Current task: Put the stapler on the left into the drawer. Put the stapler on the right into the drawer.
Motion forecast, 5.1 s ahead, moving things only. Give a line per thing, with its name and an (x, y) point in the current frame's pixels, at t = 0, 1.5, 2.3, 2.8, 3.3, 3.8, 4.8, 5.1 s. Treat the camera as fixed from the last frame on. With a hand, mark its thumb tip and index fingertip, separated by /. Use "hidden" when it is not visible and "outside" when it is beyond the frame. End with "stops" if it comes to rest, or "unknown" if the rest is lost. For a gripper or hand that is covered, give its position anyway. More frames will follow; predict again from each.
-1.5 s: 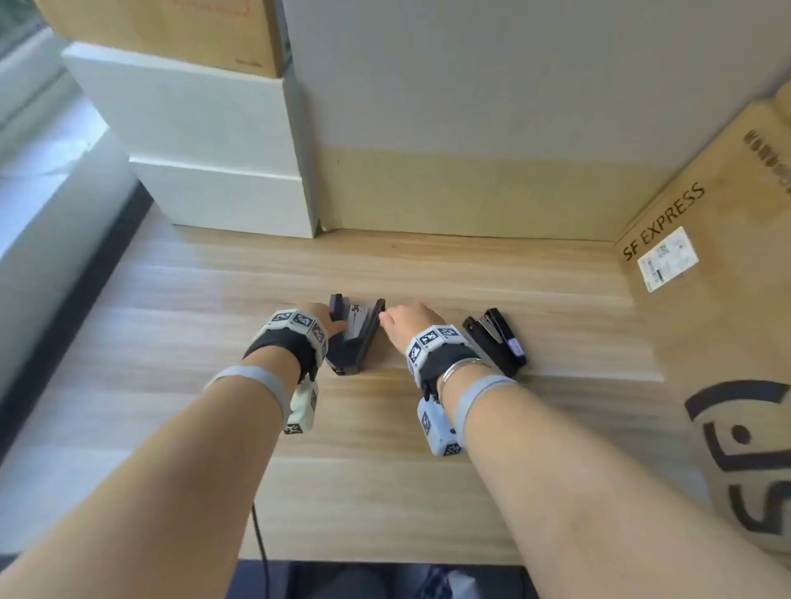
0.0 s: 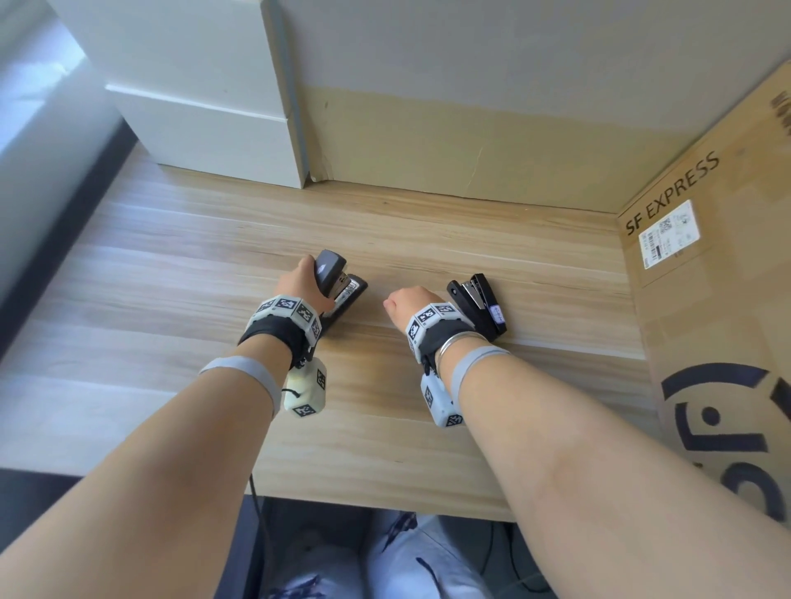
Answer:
large gray and black stapler: (334, 291) (61, 569) (126, 535) (109, 540) hidden hidden hidden hidden
small black stapler: (478, 308) (478, 308) (478, 308) (478, 308) (478, 308) (471, 297) (396, 321) (300, 379)
left hand: (331, 304)/(315, 278) (68, 577)/(34, 580) (124, 557)/(100, 545) (105, 545)/(85, 532) (85, 442)/(99, 429) (260, 344)/(273, 338) (248, 349)/(262, 346) (180, 387)/(199, 377)
right hand: (393, 295)/(401, 313) (192, 412)/(181, 372) (192, 418)/(185, 375) (189, 420)/(187, 378) (255, 391)/(247, 368) (468, 330)/(469, 300) (390, 348)/(414, 311) (287, 400)/(319, 345)

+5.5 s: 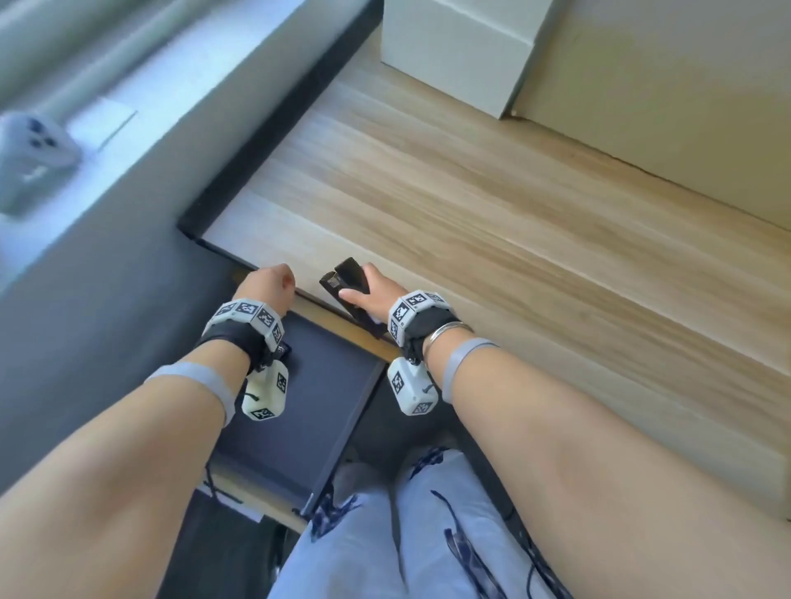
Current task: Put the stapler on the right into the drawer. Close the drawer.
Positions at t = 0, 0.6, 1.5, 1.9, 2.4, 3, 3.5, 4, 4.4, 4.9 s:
small black stapler: (352, 294) (292, 377) (298, 375) (293, 375) (293, 375) (293, 375) (293, 375) hidden hidden hidden
gray drawer with wooden front: (297, 414) (297, 414) (297, 414) (297, 414) (297, 414) (285, 407) (296, 387) (312, 359) (316, 342) (311, 336)
left hand: (278, 280)/(289, 283) (231, 362)/(240, 366) (244, 378)/(253, 381) (238, 381)/(249, 383) (210, 386)/(221, 387) (198, 503)/(205, 455) (232, 465)/(225, 465) (288, 357)/(263, 380) (308, 321)/(291, 333) (319, 319)/(305, 328)
right hand: (340, 294)/(359, 285) (290, 382)/(316, 372) (309, 382)/(331, 383) (322, 360)/(330, 360) (344, 282)/(333, 287) (409, 277)/(404, 246) stops

